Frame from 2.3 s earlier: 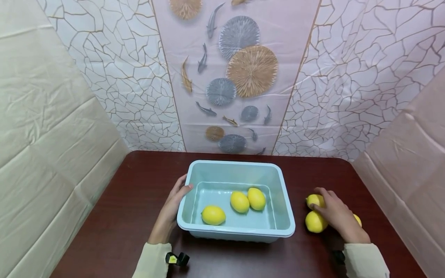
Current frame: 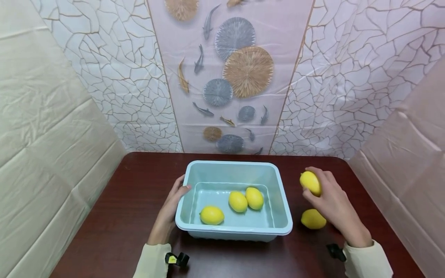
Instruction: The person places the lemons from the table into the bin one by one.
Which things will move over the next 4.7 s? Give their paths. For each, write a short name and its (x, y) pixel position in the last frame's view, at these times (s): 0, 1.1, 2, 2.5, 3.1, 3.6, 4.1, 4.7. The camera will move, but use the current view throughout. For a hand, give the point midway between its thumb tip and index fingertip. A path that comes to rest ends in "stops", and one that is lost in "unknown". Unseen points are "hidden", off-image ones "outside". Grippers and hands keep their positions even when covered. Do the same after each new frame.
yellow lemon: (311, 183) (272, 199) (256, 212) (257, 217) (256, 222) stops
right hand: (308, 178) (267, 197) (257, 214) (262, 217) (256, 218) unknown

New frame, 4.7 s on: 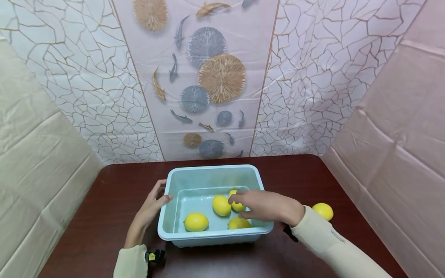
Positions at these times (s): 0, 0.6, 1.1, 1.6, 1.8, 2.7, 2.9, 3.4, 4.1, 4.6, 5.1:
yellow lemon: (293, 214) (293, 214) (293, 214) (293, 214) (292, 216) (291, 216) (290, 217) (289, 213) (286, 200) (277, 187) (257, 181)
right hand: (239, 210) (266, 189) (280, 195) (286, 209) (287, 212) (289, 213) (287, 215) (286, 209) (285, 198) (275, 185) (258, 180)

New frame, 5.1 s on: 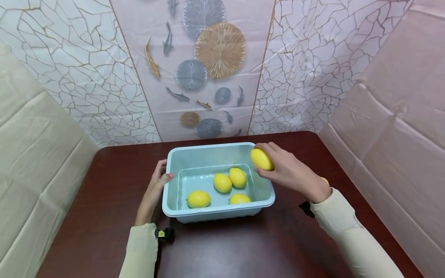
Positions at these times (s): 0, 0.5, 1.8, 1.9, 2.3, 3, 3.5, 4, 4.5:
yellow lemon: (262, 160) (239, 163) (221, 186) (222, 187) (222, 192) (222, 201) (225, 204) stops
right hand: (260, 160) (238, 162) (223, 187) (223, 188) (225, 194) (224, 202) (226, 203) (228, 204) (240, 184)

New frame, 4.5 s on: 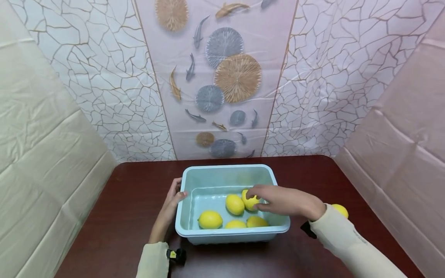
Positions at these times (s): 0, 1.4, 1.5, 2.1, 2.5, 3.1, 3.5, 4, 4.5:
right hand: (254, 204) (307, 187) (309, 187) (316, 192) (324, 199) (328, 207) (330, 210) stops

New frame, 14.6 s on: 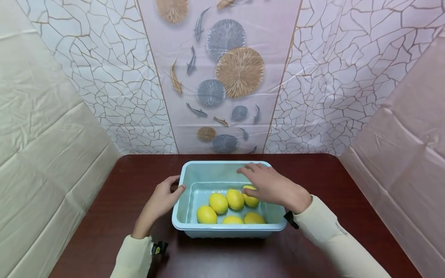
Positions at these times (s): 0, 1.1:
right hand: (244, 181) (274, 180)

